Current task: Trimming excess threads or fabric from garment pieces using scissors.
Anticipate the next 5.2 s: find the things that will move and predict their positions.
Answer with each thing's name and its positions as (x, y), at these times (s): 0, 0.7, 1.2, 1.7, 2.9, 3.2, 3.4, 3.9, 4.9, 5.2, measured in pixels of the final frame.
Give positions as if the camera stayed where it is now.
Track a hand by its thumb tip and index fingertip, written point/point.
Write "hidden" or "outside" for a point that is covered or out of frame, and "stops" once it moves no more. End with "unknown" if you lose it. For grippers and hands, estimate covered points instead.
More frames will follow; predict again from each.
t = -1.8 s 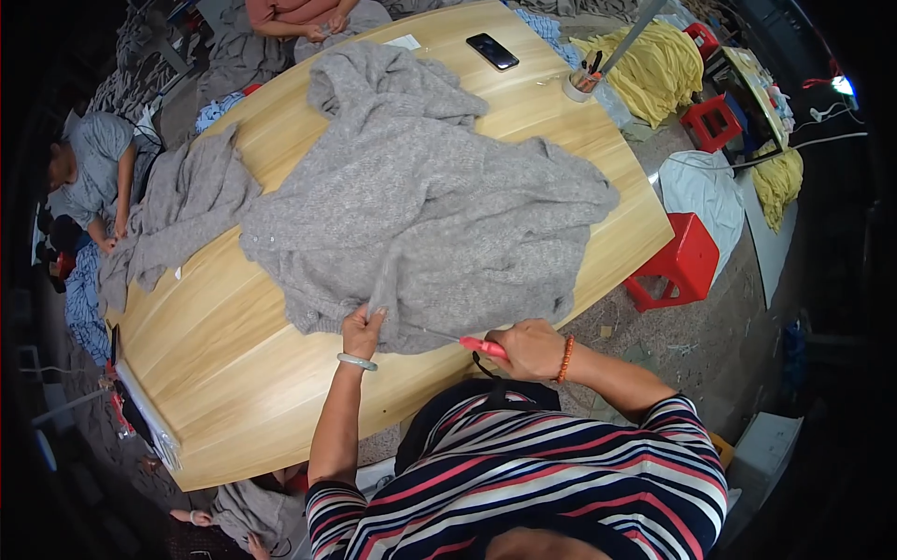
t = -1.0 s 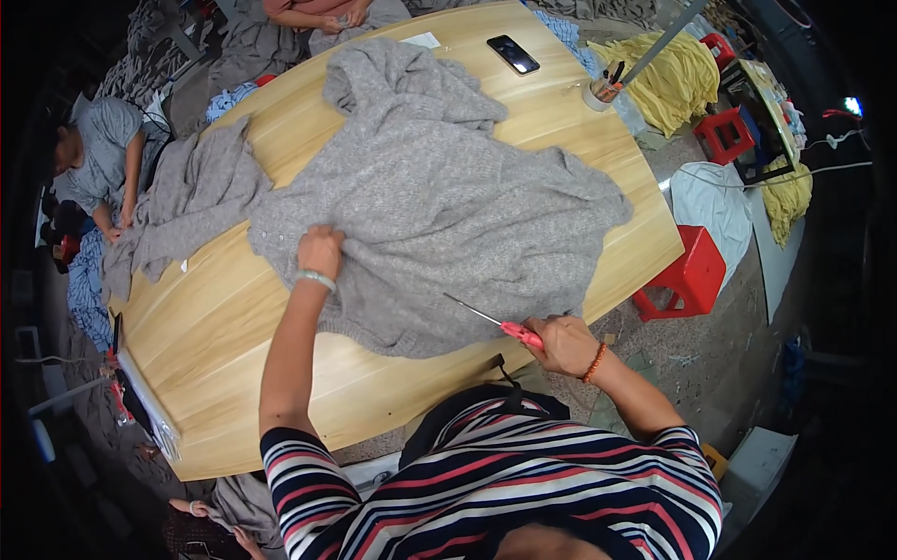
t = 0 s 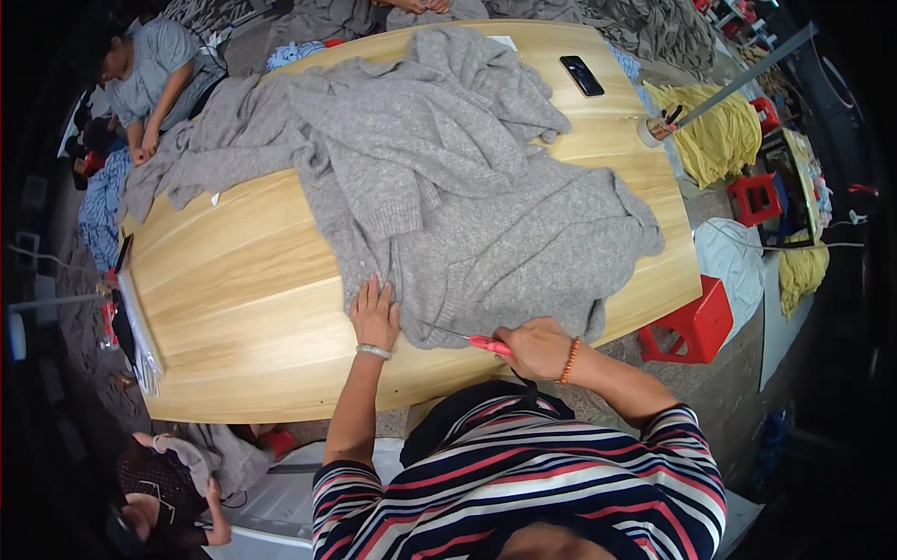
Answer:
red-handled scissors: (479, 342) (466, 317) (461, 284) (531, 278) (549, 314) (588, 303) (567, 334) (566, 324) (597, 261) (592, 269)
gray knit cardigan: (469, 266) (469, 266) (469, 266) (469, 266) (469, 266) (469, 266) (469, 266) (486, 262) (430, 99) (352, 113)
left hand: (393, 305)/(386, 284) (383, 292)/(373, 272) (400, 275)/(387, 253) (417, 285)/(402, 259) (449, 288)/(443, 263) (491, 272)/(492, 243) (487, 278)/(489, 249) (420, 316)/(414, 305) (271, 40)/(267, 31) (287, 205)/(230, 187)
right hand: (504, 350)/(508, 342) (489, 330)/(496, 322) (479, 300)/(487, 291) (541, 298)/(546, 289) (565, 335)/(571, 325) (589, 331)/(598, 321) (577, 350)/(585, 341) (578, 341)/(583, 332) (596, 283)/(601, 274) (588, 289)/(593, 280)

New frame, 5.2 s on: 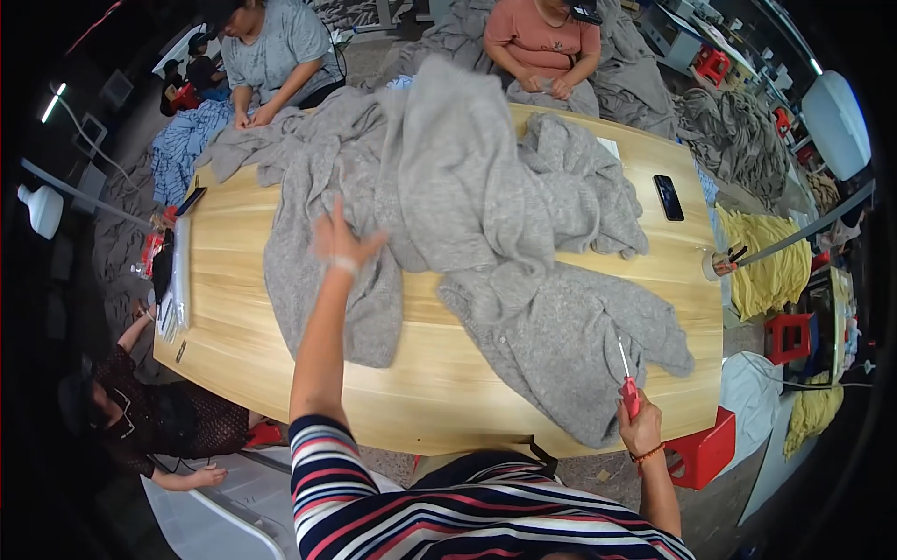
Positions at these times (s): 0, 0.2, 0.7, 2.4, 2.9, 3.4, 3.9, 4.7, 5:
red-handled scissors: (629, 386) (603, 386) (566, 375) (514, 395) (527, 399) (553, 402) (567, 416) (584, 426) (578, 431)
gray knit cardigan: (462, 175) (470, 194) stops
gray knit cardigan: (334, 252) (324, 258) (408, 384) (463, 359) (552, 332) stops
left hand: (381, 240)/(332, 201) (352, 337)/(342, 314) (529, 406)/(518, 379) (355, 353)/(350, 345) (434, 251)/(426, 234) (497, 259)/(486, 235) (496, 304)/(484, 273) (457, 374)/(454, 359) (470, 97)/(482, 12)
right hand: (621, 403)/(627, 396) (601, 404)/(607, 394) (573, 394)/(576, 380) (530, 405)/(528, 395) (536, 413)/(541, 408) (557, 414)/(561, 410) (572, 427)/(577, 422) (587, 443)/(585, 432) (588, 445)/(589, 435)

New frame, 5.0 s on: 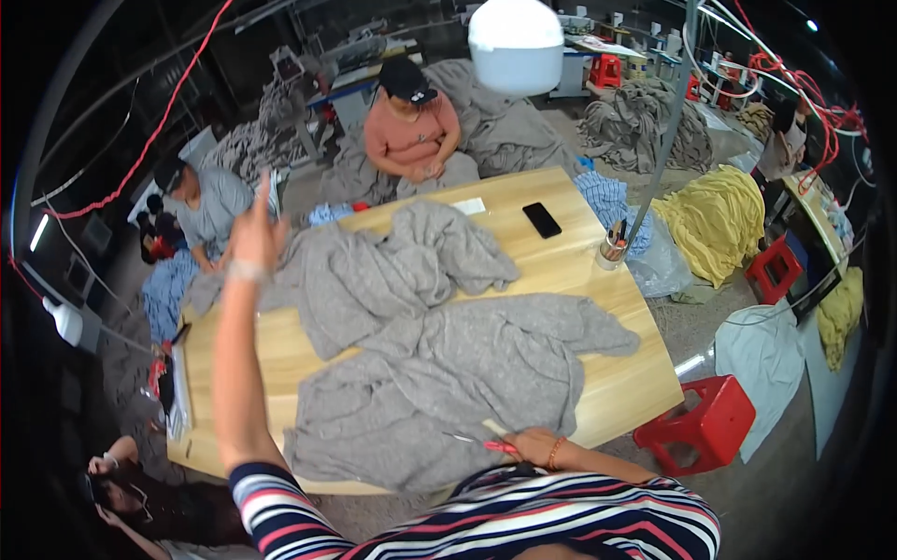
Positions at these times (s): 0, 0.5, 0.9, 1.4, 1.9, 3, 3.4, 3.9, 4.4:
red-handled scissors: (493, 445) (503, 437) (506, 432) (501, 442) (491, 439) (380, 439) hidden hidden hidden
gray knit cardigan: (385, 420) (385, 420) (385, 420) (385, 420) (385, 420) (380, 408) (397, 393) stops
left hand: (288, 223)/(274, 177) (364, 276)/(358, 247) (408, 377)/(400, 360) (393, 436)/(378, 423) (402, 439)/(389, 427) (347, 436)/(311, 431) (347, 432)/(315, 429) unknown
right hand: (506, 456)/(511, 448) (517, 448)/(518, 443) (517, 444)/(520, 439) (513, 450)/(512, 445) (506, 446)/(504, 436) (394, 446)/(399, 443) (358, 440)/(360, 434) (363, 448)/(364, 440) (346, 437)/(341, 428)

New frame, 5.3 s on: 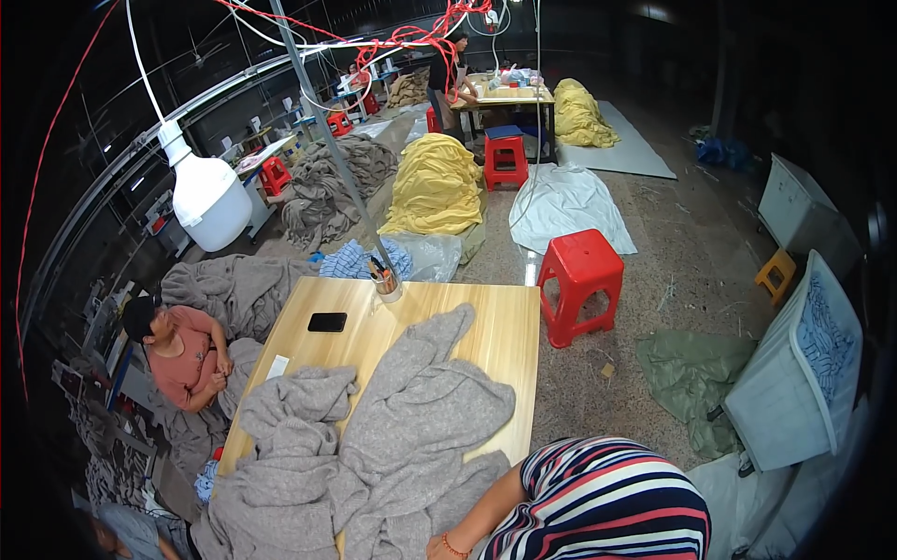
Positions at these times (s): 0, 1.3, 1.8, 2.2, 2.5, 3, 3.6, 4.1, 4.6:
red-handled scissors: hidden outside (418, 527) (407, 495) (416, 482) (399, 487) (432, 442) (435, 447) (480, 479)
gray knit cardigan: (406, 525) (406, 525) (406, 525) (421, 555) (430, 548) (430, 553) (433, 537) (420, 531) (420, 531)
right hand: outside outside (440, 525)/(423, 513) (426, 494)/(415, 485) (433, 489)/(422, 477) (417, 488)/(408, 480) (454, 445)/(442, 436) (459, 452)/(447, 439) (492, 476)/(489, 462)

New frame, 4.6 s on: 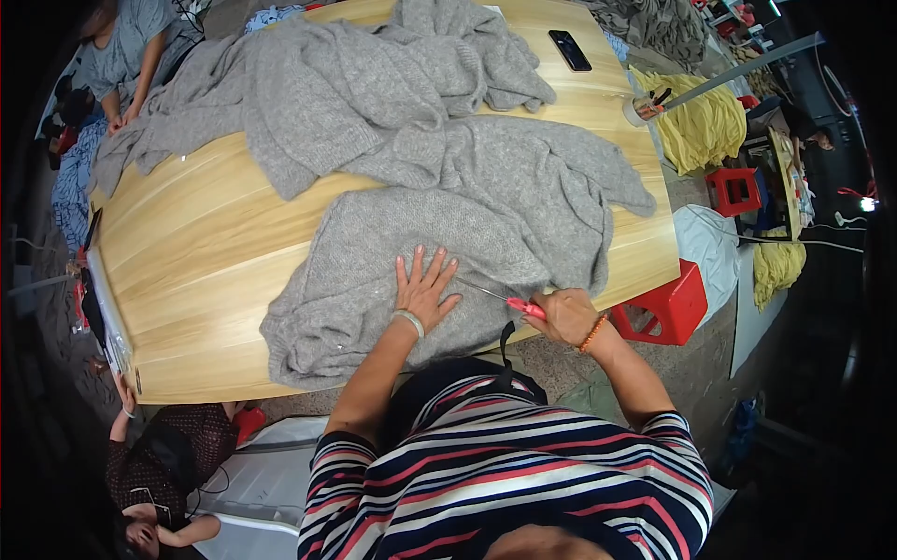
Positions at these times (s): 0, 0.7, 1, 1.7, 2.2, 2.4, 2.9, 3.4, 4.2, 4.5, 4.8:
red-handled scissors: (516, 304) (467, 310) (445, 318) (420, 304) (410, 318) (394, 319) (402, 318) (390, 330) (398, 325) (400, 325) (397, 332)
left hand: (457, 298)/(455, 262) (420, 321)/(411, 286) (397, 322)/(384, 294) (392, 321)/(365, 286) (355, 309)/(341, 282) (356, 309)/(342, 283) (325, 300)/(306, 280) (321, 300)/(293, 285) (327, 301)/(299, 285) (330, 300)/(301, 285) (324, 311)/(298, 298)
right hand: (527, 318)/(540, 306) (479, 322)/(492, 309) (457, 332)/(471, 320) (430, 321)/(442, 310) (426, 332)/(434, 319) (412, 334)/(420, 320) (415, 332)/(421, 318) (412, 345)/(418, 329) (415, 339)/(420, 324) (418, 337)/(421, 323) (414, 341)/(418, 330)

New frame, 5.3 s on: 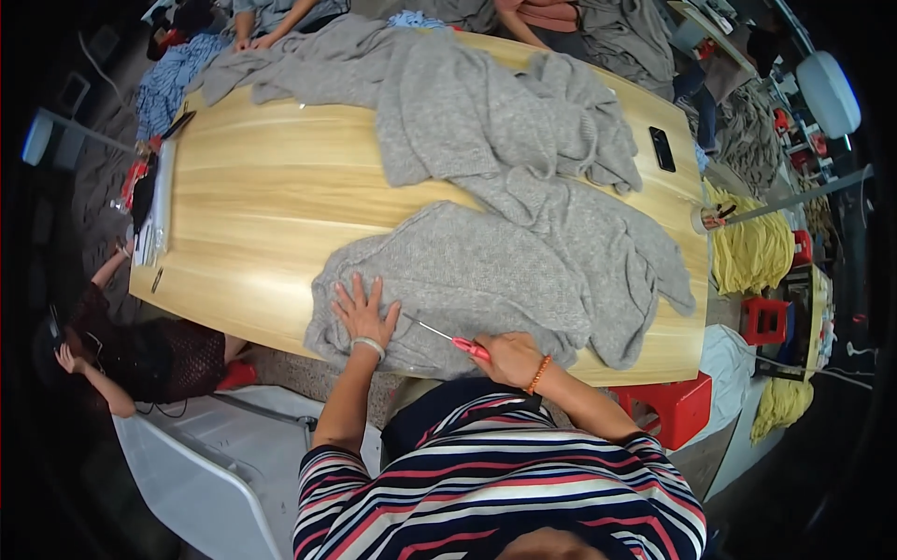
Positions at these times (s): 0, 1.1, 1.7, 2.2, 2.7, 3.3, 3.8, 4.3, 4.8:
red-handled scissors: (462, 344) (522, 349) (529, 346) (532, 340) (580, 304) (579, 343) (579, 349) (581, 349) (543, 322)
gray knit cardigan: (442, 287) (442, 287) (444, 292) (433, 284) (354, 156) (343, 138) stops
gray knit cardigan: (614, 259) (614, 259) (614, 259) (614, 259) (614, 259) (593, 278) (557, 284) (553, 279) (562, 275)
left hand: (395, 307)/(377, 280) (461, 324)/(457, 293) (448, 337)/(437, 302) (378, 318)/(373, 270) (330, 99)/(312, 65) (505, 279)/(510, 270) (434, 286)/(436, 280) (506, 330)/(503, 301) (503, 321)/(496, 298)
right hand: (473, 357)/(482, 349) (532, 365)/(542, 362) (536, 365)/(546, 358) (539, 356)/(549, 347) (576, 319)/(583, 314) (583, 357)/(586, 348) (590, 360)/(588, 348) (592, 357)/(591, 345) (554, 334)/(558, 323)

